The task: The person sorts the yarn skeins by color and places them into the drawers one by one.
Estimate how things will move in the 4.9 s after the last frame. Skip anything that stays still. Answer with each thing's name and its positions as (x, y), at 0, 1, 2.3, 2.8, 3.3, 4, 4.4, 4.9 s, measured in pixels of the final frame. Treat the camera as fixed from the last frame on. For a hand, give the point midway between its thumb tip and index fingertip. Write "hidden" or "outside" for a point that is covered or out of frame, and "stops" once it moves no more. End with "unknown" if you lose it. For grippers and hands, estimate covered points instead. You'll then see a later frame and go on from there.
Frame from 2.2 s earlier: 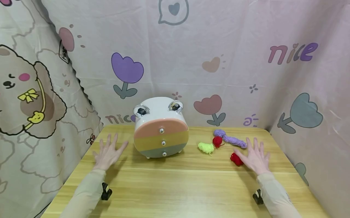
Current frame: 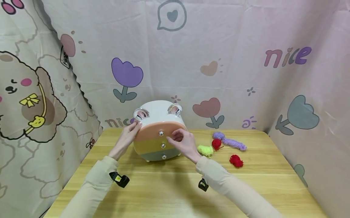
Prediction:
peach-pink drawer: (161, 131) (160, 131) (161, 136) (162, 140) stops
right hand: (166, 139) (157, 136) (158, 143) (160, 148) (160, 152) (161, 153) (170, 152) (195, 149)

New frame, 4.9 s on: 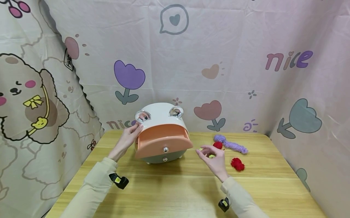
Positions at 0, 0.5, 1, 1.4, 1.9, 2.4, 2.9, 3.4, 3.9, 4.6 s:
yellow-green yarn skein: (209, 155) (209, 155) (209, 155) (209, 155) (206, 153) (207, 153) (207, 153) (207, 153) (209, 151) (205, 131)
right hand: (196, 152) (208, 152) (208, 154) (206, 153) (206, 155) (207, 157) (208, 157) (208, 157) (210, 154) (206, 134)

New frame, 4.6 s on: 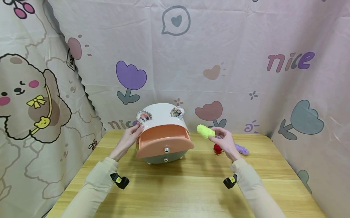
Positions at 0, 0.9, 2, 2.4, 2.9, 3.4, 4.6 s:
yellow-green yarn skein: (206, 131) (176, 126) (172, 136) stops
right hand: (207, 135) (178, 127) (184, 127) (190, 129) (187, 140) (172, 152) (163, 153)

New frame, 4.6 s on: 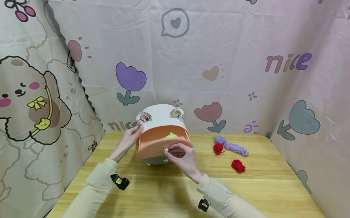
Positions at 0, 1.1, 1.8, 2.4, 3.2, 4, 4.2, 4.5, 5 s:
peach-pink drawer: (165, 145) (163, 137) stops
right hand: (163, 154) (161, 143) (160, 139) (160, 138) (162, 150) (160, 152) stops

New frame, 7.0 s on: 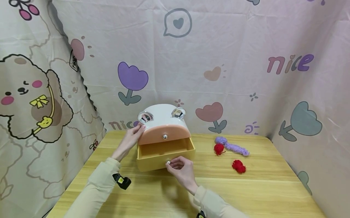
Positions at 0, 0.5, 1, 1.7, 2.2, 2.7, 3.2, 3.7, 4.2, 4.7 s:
right hand: (164, 167) (163, 169) (163, 169) (164, 170) (166, 170) (200, 157) (218, 149) stops

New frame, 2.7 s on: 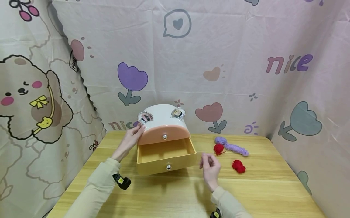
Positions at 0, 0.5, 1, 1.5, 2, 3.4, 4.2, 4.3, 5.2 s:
round red yarn ball: (219, 148) (219, 148) (219, 148) (219, 148) (219, 148) (217, 146) (210, 139) (208, 138) (187, 136)
right hand: (199, 157) (218, 149) (219, 150) (218, 150) (218, 150) (215, 147) (206, 140) (205, 139) (184, 137)

